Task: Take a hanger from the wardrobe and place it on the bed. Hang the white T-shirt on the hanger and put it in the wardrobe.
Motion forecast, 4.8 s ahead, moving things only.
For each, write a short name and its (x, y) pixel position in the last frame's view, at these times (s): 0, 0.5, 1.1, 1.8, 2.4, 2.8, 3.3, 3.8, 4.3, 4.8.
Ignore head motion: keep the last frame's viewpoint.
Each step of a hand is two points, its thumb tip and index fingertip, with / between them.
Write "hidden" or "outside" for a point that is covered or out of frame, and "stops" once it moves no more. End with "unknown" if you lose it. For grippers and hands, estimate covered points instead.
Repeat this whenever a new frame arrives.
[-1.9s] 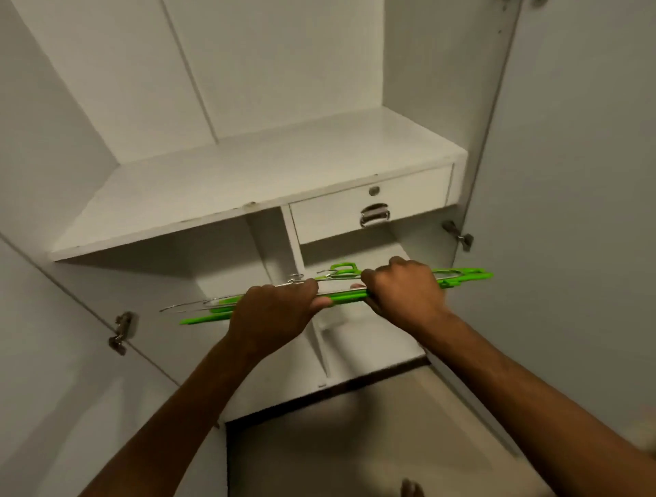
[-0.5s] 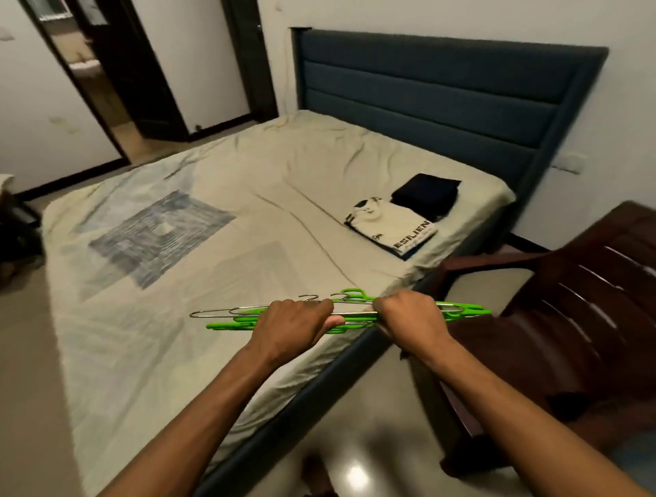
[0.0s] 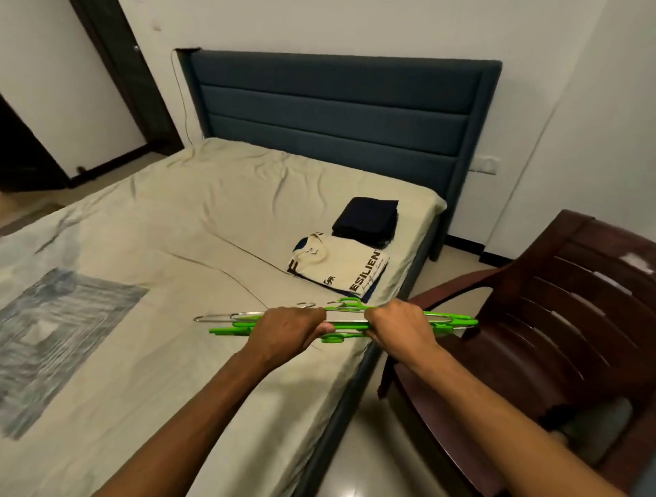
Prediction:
bunch of green plastic and wire hangers: (343, 321) (329, 262) (334, 236) (310, 241) (267, 287) (257, 306) (248, 296) (240, 291) (243, 291) (244, 273)
silver wire hanger: hidden hidden hidden hidden hidden hidden hidden hidden (262, 305) (256, 289)
left hand: (334, 328)/(317, 322) (314, 269)/(308, 275) (320, 248)/(317, 255) (292, 251)/(294, 253) (255, 308)/(255, 305) (246, 318)/(249, 316) (232, 319)/(236, 310) (240, 312)/(244, 310) (245, 323)/(251, 318) (243, 311)/(247, 307)
right hand: (364, 326)/(372, 316) (341, 279)/(350, 276) (352, 258)/(355, 255) (330, 269)/(327, 260) (285, 314)/(286, 311) (289, 336)/(292, 334) (290, 334)/(294, 332) (295, 323)/(295, 310) (302, 325)/(304, 321) (310, 319)/(310, 315)

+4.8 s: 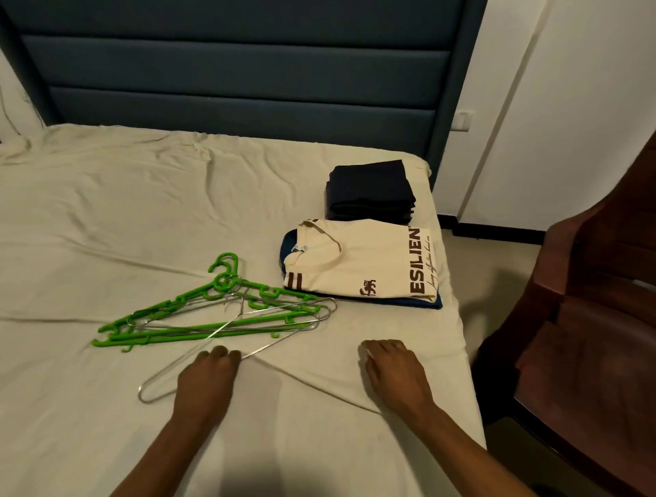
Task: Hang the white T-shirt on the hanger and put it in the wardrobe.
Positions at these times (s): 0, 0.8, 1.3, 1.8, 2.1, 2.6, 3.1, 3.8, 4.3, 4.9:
silver wire hanger: (238, 340) (264, 396) (251, 384) (252, 376) (218, 347) (253, 308) (307, 273) (313, 263) (306, 264) (312, 259)
cream-white printed T-shirt: (361, 260) (361, 260) (361, 260) (361, 260) (361, 260) (374, 263) (368, 259) (370, 255) (375, 254) (368, 253)
left hand: (221, 394)/(229, 382) (252, 341)/(246, 350) (215, 340)/(228, 357) (226, 332)/(225, 358) (173, 310)/(184, 326) (208, 274)/(219, 289) (266, 242)/(275, 256) (274, 239)/(279, 241) (273, 232)/(274, 242) (276, 226)/(284, 238)
right hand: (372, 366)/(366, 358) (293, 381)/(303, 369) (322, 299)/(321, 289) (335, 285)/(334, 274) (300, 297)/(303, 264) (341, 234)/(335, 236) (364, 219)/(358, 215) (386, 216)/(383, 209) (399, 210)/(397, 203) (386, 212)/(383, 203)

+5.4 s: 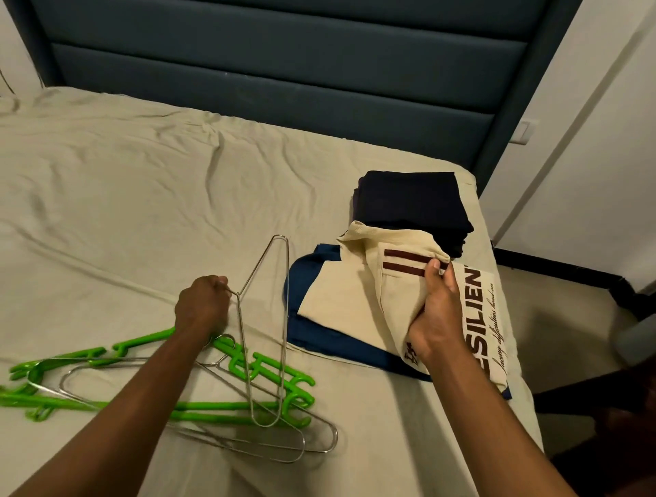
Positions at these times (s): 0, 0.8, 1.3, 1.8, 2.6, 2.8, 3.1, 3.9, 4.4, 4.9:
silver wire hanger: (264, 318) (246, 323) stops
cream-white printed T-shirt: (400, 299) (419, 311) (430, 307) (431, 300) (441, 289) (459, 303) (464, 303) (470, 310) (460, 304) (401, 300)
left hand: (226, 283)/(228, 291) (332, 284)/(318, 288) (427, 282)/(427, 278) (357, 308)/(369, 293) (439, 206)/(453, 227) (492, 246)/(483, 233) (383, 290)/(386, 269) (441, 239)/(428, 244) (445, 239)/(439, 242) (342, 237)/(343, 251)
right hand: (428, 258)/(422, 246) (384, 272)/(375, 270) (406, 303)/(408, 298) (424, 274)/(448, 268) (450, 276)/(429, 267) (492, 297)/(469, 279) (504, 299)/(484, 285) (499, 307)/(490, 292) (475, 300)/(473, 287) (335, 308)/(336, 281)

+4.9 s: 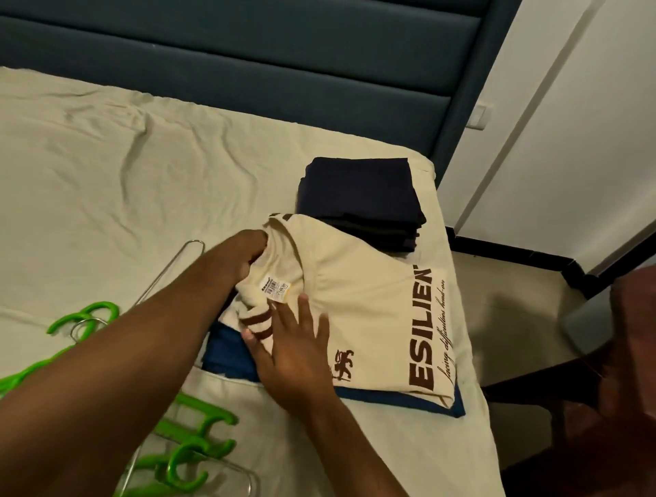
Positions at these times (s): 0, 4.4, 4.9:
silver wire hanger: (164, 282) (328, 282) (327, 306)
left hand: (279, 235)/(282, 251) (316, 244)/(315, 249) (313, 264)/(317, 274)

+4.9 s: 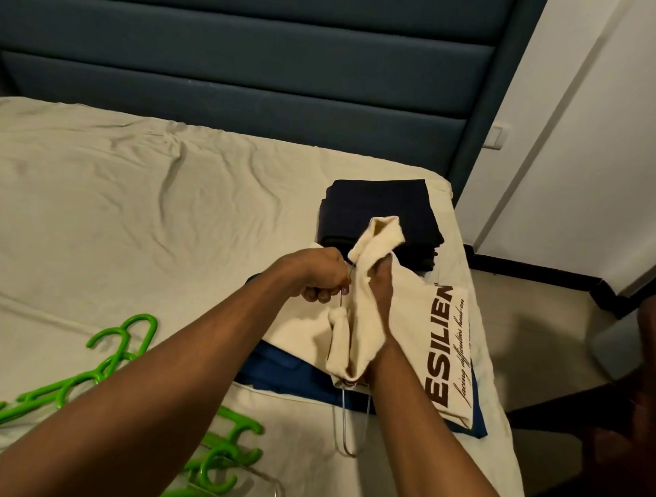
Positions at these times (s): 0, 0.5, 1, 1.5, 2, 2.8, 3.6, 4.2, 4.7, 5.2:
silver wire hanger: (348, 323) (353, 312) (354, 310) (354, 316) (354, 314) (374, 313) (421, 335) (482, 357) (499, 372) (502, 379)
cream-white printed T-shirt: hidden (381, 328) (377, 330) (390, 335) (388, 326) (374, 328) (355, 313) (368, 321) stops
left hand: (336, 282)/(340, 292) (340, 273)/(342, 282) (338, 268)/(345, 273) (330, 272)/(344, 274) (337, 265)/(349, 270) (319, 271)/(323, 268) (300, 228)/(281, 228) (345, 321)/(333, 282) (348, 319)/(332, 280) (484, 388)/(462, 358)

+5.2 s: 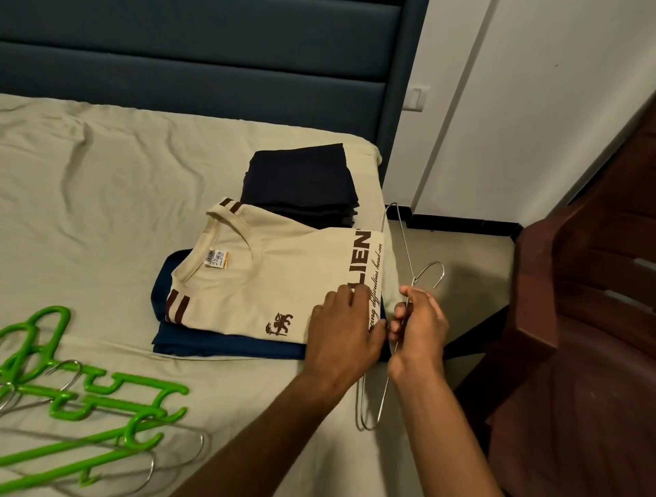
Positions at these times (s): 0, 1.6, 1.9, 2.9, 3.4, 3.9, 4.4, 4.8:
silver wire hanger: (395, 307) (393, 323) (398, 333) (419, 362) (416, 386) (377, 392) outside outside
cream-white printed T-shirt: (282, 277) (282, 284) (283, 282) (294, 303) (291, 321) (208, 327) outside outside
left hand: (382, 318)/(365, 297) (405, 305)/(414, 291) (352, 313)/(362, 322) (220, 301)/(214, 290) (194, 320)/(186, 305) (19, 321)/(27, 292) outside outside

